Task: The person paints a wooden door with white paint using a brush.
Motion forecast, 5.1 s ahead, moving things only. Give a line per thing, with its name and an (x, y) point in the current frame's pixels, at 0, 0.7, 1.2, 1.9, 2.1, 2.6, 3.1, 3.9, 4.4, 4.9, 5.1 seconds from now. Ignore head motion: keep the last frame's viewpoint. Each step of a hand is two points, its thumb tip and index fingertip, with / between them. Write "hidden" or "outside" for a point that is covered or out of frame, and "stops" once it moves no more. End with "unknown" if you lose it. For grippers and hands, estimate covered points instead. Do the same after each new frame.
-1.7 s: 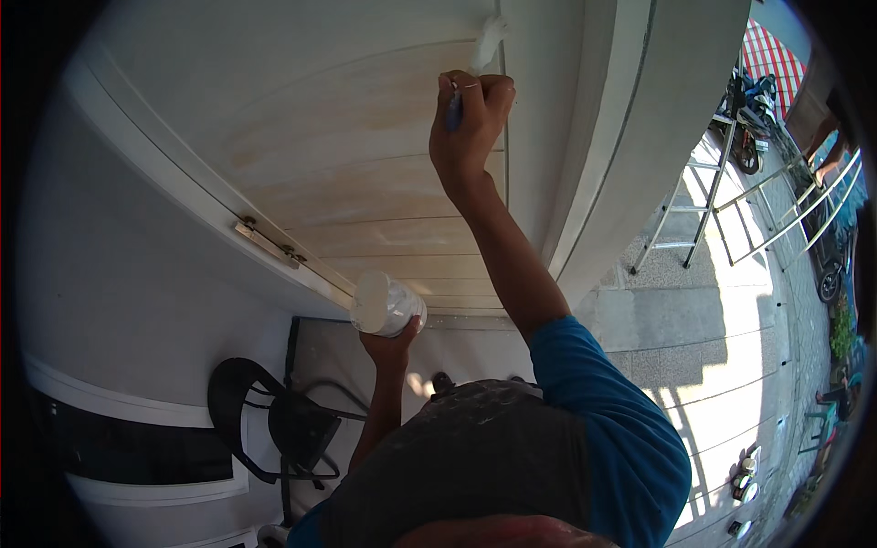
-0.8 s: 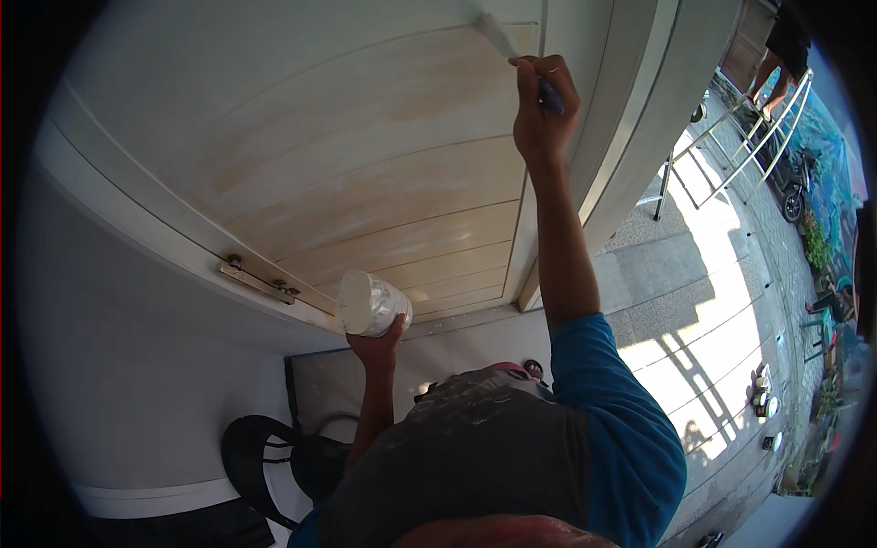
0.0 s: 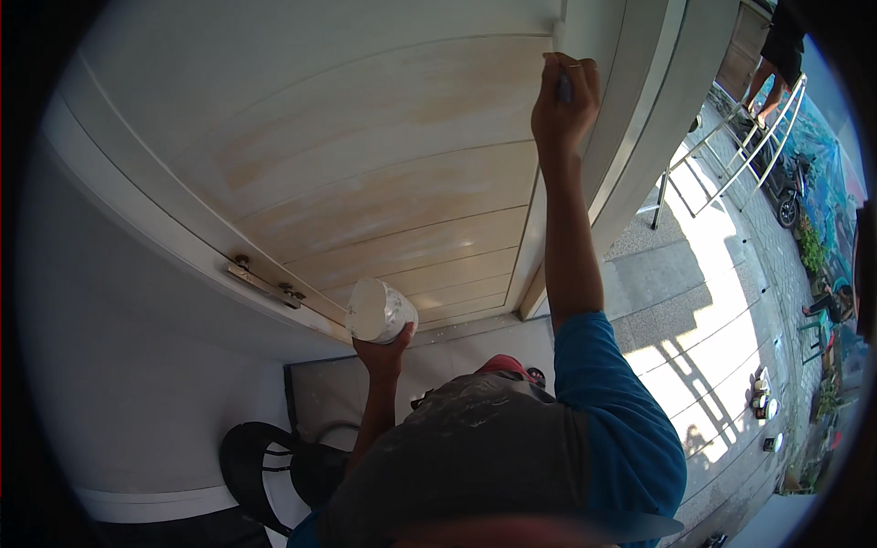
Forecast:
paintbrush with blue handle: (560, 58) (475, 123) (588, 225) (567, 258) (537, 274) (466, 382) (443, 488) outside (513, 536) (452, 545) outside
plastic cup of white paint: (380, 311) (411, 309) (476, 308) (509, 355) (515, 383) (506, 492) outside (509, 525) (502, 506) (446, 510) (422, 512)
left hand: (411, 327)/(375, 303) (443, 322)/(404, 302) (509, 316)/(467, 301) (543, 352)/(494, 353) (549, 374)/(496, 384) (534, 476)/(483, 504) (531, 539)/outside (530, 498)/(494, 542) (523, 477)/(484, 522) (475, 489)/(426, 519) (452, 494)/(400, 515)
right hand: (546, 60)/(545, 61) (489, 126)/(493, 121) (592, 224)/(587, 228) (568, 254)/(568, 255) (540, 273)/(539, 271) (466, 379)/(466, 378) (446, 484)/(443, 483) outside (516, 540)/(499, 538) (454, 546)/(440, 544) outside/(415, 547)

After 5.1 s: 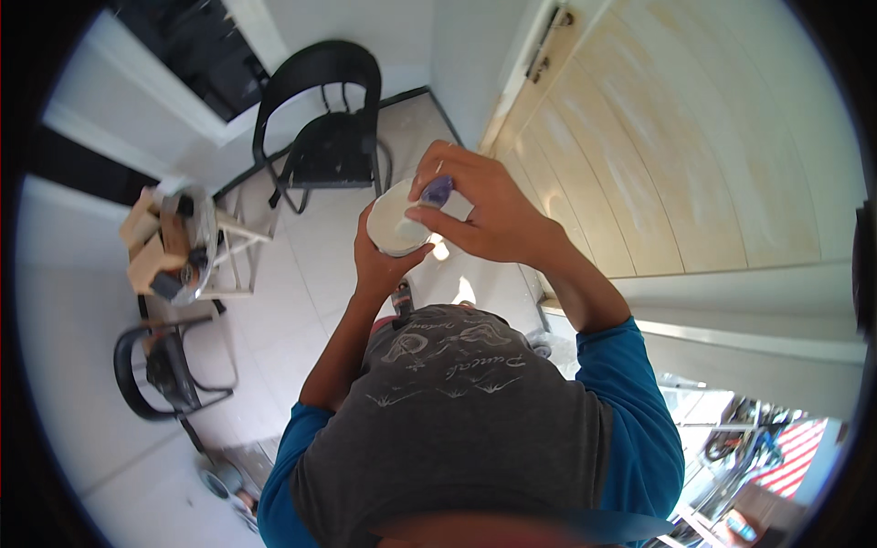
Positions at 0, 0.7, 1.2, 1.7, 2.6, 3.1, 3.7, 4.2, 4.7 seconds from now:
paintbrush with blue handle: (421, 205) (537, 154) (602, 147) (623, 117) (664, 29) (626, 20) (622, 17) (669, 35) (689, 69)
plastic cup of white paint: (401, 219) (482, 172) (540, 152) (567, 109) (555, 67) (549, 62) (544, 60) (546, 61) (553, 66)
left hand: (433, 247)/(390, 197) (485, 207)/(481, 155) (538, 181)/(542, 137) (562, 129)/(573, 98) (543, 82)/(559, 63) (538, 78)/(552, 60) (533, 76)/(548, 58) (535, 76)/(550, 59) (540, 80)/(560, 62)
right hand: (418, 211)/(423, 194) (527, 157)/(542, 154) (606, 144)/(605, 147) (646, 125)/(634, 123) (665, 36)/(669, 33) (630, 30)/(633, 26) (629, 30)/(633, 24) (666, 38)/(668, 36) (703, 78)/(702, 79)

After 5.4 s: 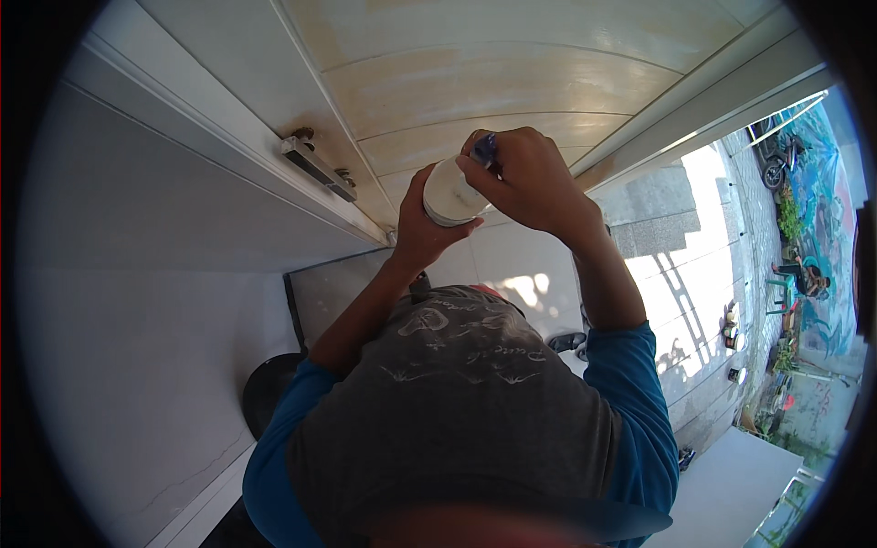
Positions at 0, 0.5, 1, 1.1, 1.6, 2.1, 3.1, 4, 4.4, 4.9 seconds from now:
paintbrush with blue handle: (474, 167) (583, 186) (608, 226) (614, 224) (614, 219) (557, 164) (404, 14) outside (609, 3) outside
plastic cup of white paint: (455, 192) (512, 204) (536, 229) (539, 229) (530, 226) (475, 193) (381, 177) stops
left hand: (479, 223)/(445, 165) (530, 238)/(498, 184) (556, 258)/(524, 211) (558, 259)/(527, 212) (552, 253)/(518, 209) (504, 217)/(459, 177) (404, 208)/(371, 159) stops
right hand: (465, 161)/(479, 162) (588, 174)/(582, 177) (612, 219)/(608, 217) (617, 221)/(612, 218) (623, 207)/(614, 213) (577, 150)/(565, 152) (419, 20)/(425, 18) (556, 3)/(552, 4) (618, 14)/(617, 12) outside

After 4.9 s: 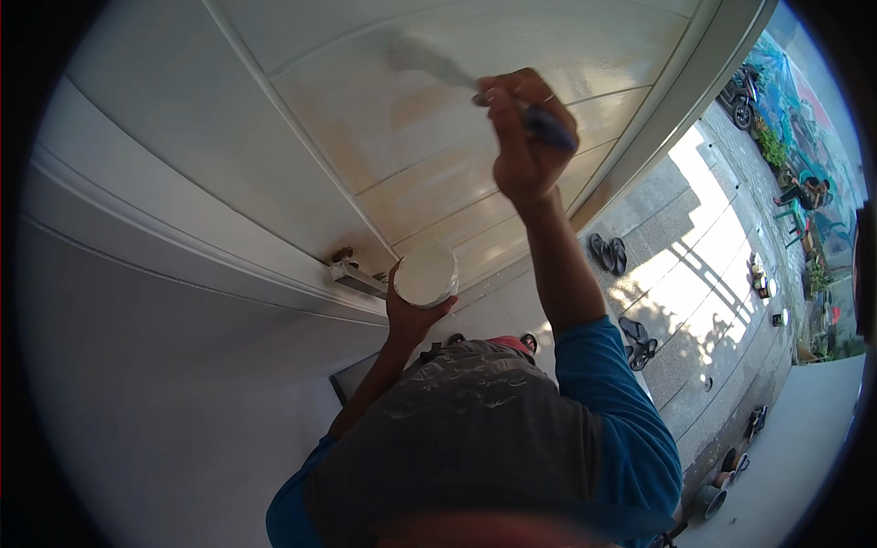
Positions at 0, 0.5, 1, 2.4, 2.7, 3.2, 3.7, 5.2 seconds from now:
paintbrush with blue handle: (480, 88) (433, 106) (416, 123) (579, 58) (654, 66) (674, 101) (715, 189) (710, 235)
plastic cup of white paint: (426, 275) (426, 277) (422, 279) (468, 261) (487, 258) (526, 252) (582, 236) (608, 261)
left hand: (456, 302)/(412, 259) (456, 304)/(410, 262) (452, 306)/(408, 264) (500, 285)/(452, 248) (520, 278)/(471, 245) (556, 272)/(515, 242) (600, 263)/(573, 224) (624, 287)/(599, 246)
right hand: (506, 92)/(511, 95) (454, 100)/(463, 107) (433, 116)/(443, 120) (588, 61)/(591, 65) (648, 68)/(647, 69) (677, 102)/(673, 100) (730, 188)/(717, 185) (714, 227)/(709, 226)

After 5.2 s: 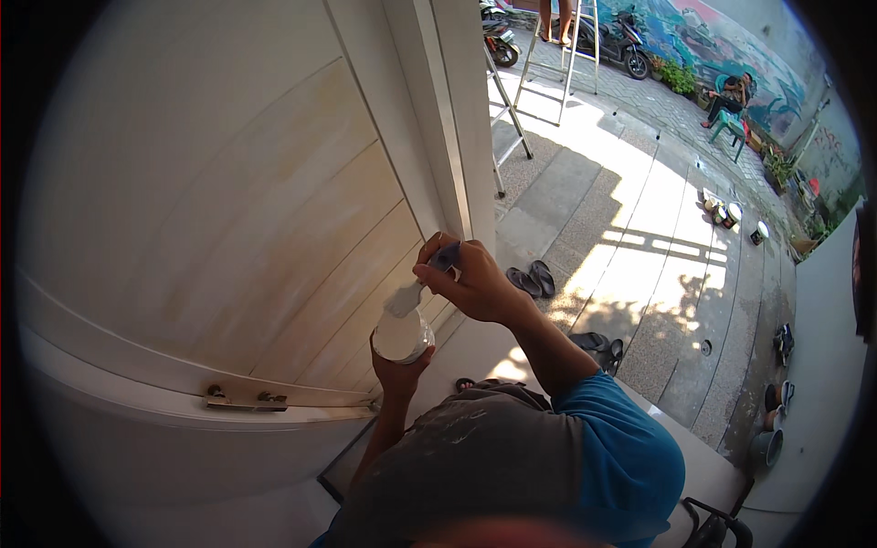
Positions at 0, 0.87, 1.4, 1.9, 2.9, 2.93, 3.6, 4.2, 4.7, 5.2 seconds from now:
paintbrush with blue handle: (423, 281) (466, 435) (488, 459) (523, 422) (581, 320) (579, 318) (517, 281) (411, 306) (364, 292) (343, 250)
plastic cup of white paint: (403, 334) (452, 430) (479, 446) (497, 428) (530, 345) (531, 343) (489, 344) (393, 364) (343, 353) (324, 303)
left hand: (434, 351)/(389, 324) (483, 434)/(427, 425) (513, 448)/(456, 438) (528, 434)/(473, 426) (560, 353)/(510, 339) (561, 350)/(511, 336) (522, 344)/(469, 346) (427, 366)/(374, 364) (375, 358)/(331, 352) (352, 308)/(312, 301)
right hand: (418, 272)/(423, 270) (453, 431)/(457, 421) (477, 465)/(485, 443) (508, 429)/(512, 415) (575, 315)/(575, 310) (576, 311)/(575, 305) (517, 251)/(514, 260) (411, 279)/(412, 286) (373, 265)/(366, 276) (353, 227)/(347, 238)

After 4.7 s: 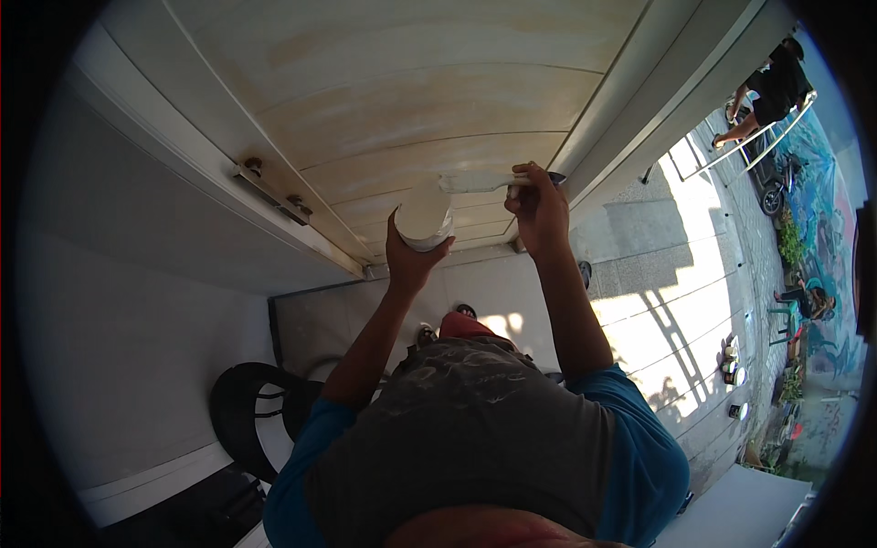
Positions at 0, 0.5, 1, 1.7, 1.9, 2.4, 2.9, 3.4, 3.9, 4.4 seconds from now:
paintbrush with blue handle: (504, 181) (512, 130) (533, 103) (557, 71) (615, 82) (558, 60) (468, 59) (386, 72) (416, 70) (481, 60)
plastic cup of white paint: (425, 215) (442, 158) (446, 147) (380, 188) (372, 190) (362, 191) (355, 192) (349, 194) (335, 202) (336, 207)
left hand: (452, 242)/(412, 206) (466, 183)/(431, 147) (470, 174)/(436, 137) (397, 217)/(374, 177) (386, 220)/(366, 181) (373, 221)/(357, 181) unknown
right hand: (533, 166)/(517, 170) (539, 120)/(524, 123) (564, 94)/(550, 96) (572, 80)/(567, 73) (618, 88)/(616, 82) (574, 70)/(569, 63) (492, 61)/(489, 60) (407, 73)/(409, 70) (413, 76)/(412, 71) (470, 68)/(468, 68)

